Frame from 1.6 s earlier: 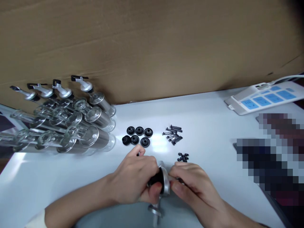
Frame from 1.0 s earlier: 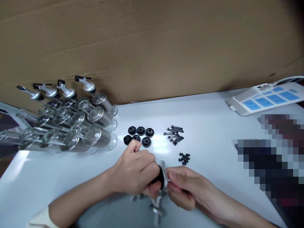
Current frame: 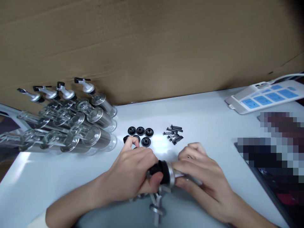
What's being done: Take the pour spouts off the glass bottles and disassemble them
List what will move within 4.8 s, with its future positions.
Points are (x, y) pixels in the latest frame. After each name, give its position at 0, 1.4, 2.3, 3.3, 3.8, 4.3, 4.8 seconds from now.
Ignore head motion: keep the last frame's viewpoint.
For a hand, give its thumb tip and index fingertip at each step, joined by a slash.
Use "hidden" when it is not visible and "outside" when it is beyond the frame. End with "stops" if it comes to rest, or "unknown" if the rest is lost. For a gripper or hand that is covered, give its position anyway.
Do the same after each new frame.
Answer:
black ribbed stopper: (160, 172) (138, 140) stops
silver spout body: (171, 175) (161, 157) (157, 159) (153, 168) hidden hidden hidden
glass bottle with steel sleeve: (104, 105) (104, 105) (104, 105) (104, 105) (104, 105) (103, 105) (96, 98)
glass bottle with steel sleeve and spout: (81, 107) (81, 107) (81, 107) (81, 107) (81, 107) (81, 108) outside
silver spout body: (87, 87) (87, 87) (87, 87) (87, 87) (87, 87) (88, 90) (72, 57)
black spout lever: (82, 79) (82, 79) (82, 79) (82, 79) (82, 79) (82, 82) (62, 32)
left hand: (158, 167)/(149, 172) (137, 157)/(142, 159) (130, 152)/(135, 152) (129, 161)/(131, 149) (25, 101)/(22, 92) (72, 94)/(69, 96) unknown
right hand: (175, 175)/(176, 181) (169, 159)/(165, 160) (168, 162)/(161, 163) (162, 171)/(151, 161) (148, 169)/(135, 151) (94, 96)/(94, 87) (68, 73)/(73, 45)

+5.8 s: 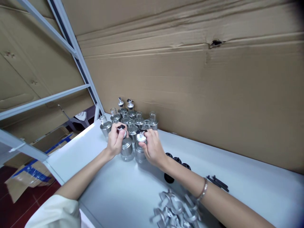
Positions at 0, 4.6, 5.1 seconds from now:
glass bottle with steel sleeve: (140, 151) (144, 145) (144, 145)
glass bottle with steel sleeve and spout: (126, 148) (129, 142) (129, 142)
glass bottle with steel sleeve and spout: (132, 115) hidden (112, 137)
silver spout body: (142, 137) (143, 129) (143, 129)

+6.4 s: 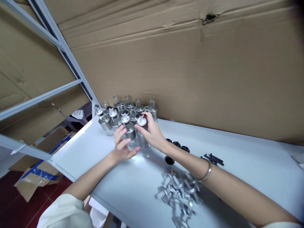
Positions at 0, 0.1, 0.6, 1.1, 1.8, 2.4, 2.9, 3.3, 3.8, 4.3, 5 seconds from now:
glass bottle with steel sleeve: (143, 136) (143, 142) (148, 163) (146, 159) (145, 142) (144, 136) (144, 147) stops
silver spout body: (142, 121) (140, 127) (147, 148) (143, 141) (150, 125) (156, 117) (203, 173) (213, 210) outside outside outside
black ribbed stopper: hidden hidden hidden hidden hidden hidden (208, 187) outside outside outside hidden
black spout lever: hidden (140, 121) (147, 142) (143, 135) (154, 124) (161, 117) (193, 172) (208, 197) outside outside outside
left hand: (138, 147)/(130, 141) (139, 147)/(128, 135) (154, 163)/(152, 150) (149, 154)/(148, 139) (148, 145)/(140, 129) (145, 138)/(145, 129) (191, 182)/(193, 165) (221, 220)/(200, 196) outside outside outside
right hand: (135, 126)/(138, 116) (134, 132)/(136, 120) (135, 150)/(140, 150) (129, 142)/(136, 144) (138, 124)/(144, 122) (154, 118)/(152, 114) (190, 172)/(200, 175) (207, 223)/(212, 214) outside outside outside

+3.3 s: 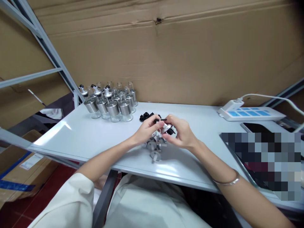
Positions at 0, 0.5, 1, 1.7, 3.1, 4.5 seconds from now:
silver spout body: (166, 129) (172, 153) (167, 140) (163, 148) (167, 154) (148, 120)
black ribbed stopper: (171, 132) (175, 164) (166, 146) hidden hidden hidden
black spout lever: (163, 121) (169, 144) (168, 145) (168, 146) (180, 116) (177, 121)
left hand: (166, 123)/(160, 126) (170, 149)/(169, 147) (170, 133)/(172, 139) (171, 163)/(165, 157) (177, 167)/(171, 158) (159, 119)/(151, 119)
right hand: (162, 132)/(165, 129) (173, 144)/(169, 144) (169, 135)/(164, 135) (163, 153)/(169, 142) (183, 109)/(184, 117) (179, 123)/(176, 124)

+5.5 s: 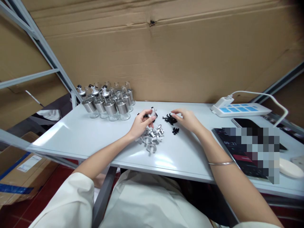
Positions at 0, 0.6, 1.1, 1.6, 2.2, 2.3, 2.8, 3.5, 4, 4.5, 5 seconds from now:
silver spout body: (152, 115) (154, 122) (155, 123) (154, 125) (154, 126) (154, 125) (155, 124) (157, 129) stops
small black spout cap: hidden (161, 119) (166, 118) (174, 123) (180, 126) (180, 127) (176, 130) (175, 130) (174, 131) (176, 132) (177, 133)
left hand: (157, 117)/(153, 114) (159, 123)/(156, 122) (158, 125)/(158, 123) (159, 126)/(157, 127) (160, 127)/(157, 127) (160, 127)/(157, 127) (160, 126)/(157, 125) (161, 134)/(158, 135) (162, 135)/(158, 135) (161, 134)/(158, 134) (161, 133)/(159, 132)
right hand: (173, 115)/(170, 112) (162, 118)/(157, 119) (165, 114)/(172, 123) (180, 118)/(179, 122) (183, 127)/(181, 128) (184, 128)/(179, 128) (179, 136)/(172, 129) (172, 137)/(171, 132) (172, 136)/(170, 134) (176, 137)/(172, 134) (176, 125)/(177, 124)

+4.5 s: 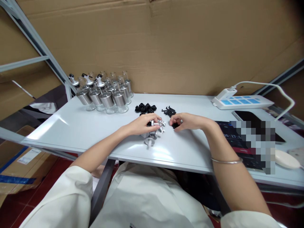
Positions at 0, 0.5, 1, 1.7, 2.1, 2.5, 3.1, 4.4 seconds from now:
silver spout body: (155, 123) (155, 123) (156, 121) (161, 117) (157, 115) (167, 107) (160, 115) (163, 113)
black ribbed stopper: (149, 124) (149, 123) (151, 121) (156, 116) (154, 113) (162, 107) (156, 114) (158, 112)
left hand: (160, 127)/(157, 127) (160, 126)/(158, 125) (161, 131)/(159, 118) (158, 119)/(158, 115) (154, 112)/(152, 112) (163, 111)/(160, 105) (157, 115)/(152, 113) (157, 114)/(159, 110)
right hand: (175, 130)/(171, 127) (175, 117)/(176, 117) (160, 121)/(161, 119) (161, 118)/(166, 123) (158, 115)/(164, 122) (163, 103)/(171, 111) (158, 117)/(164, 124) (165, 109)/(166, 118)

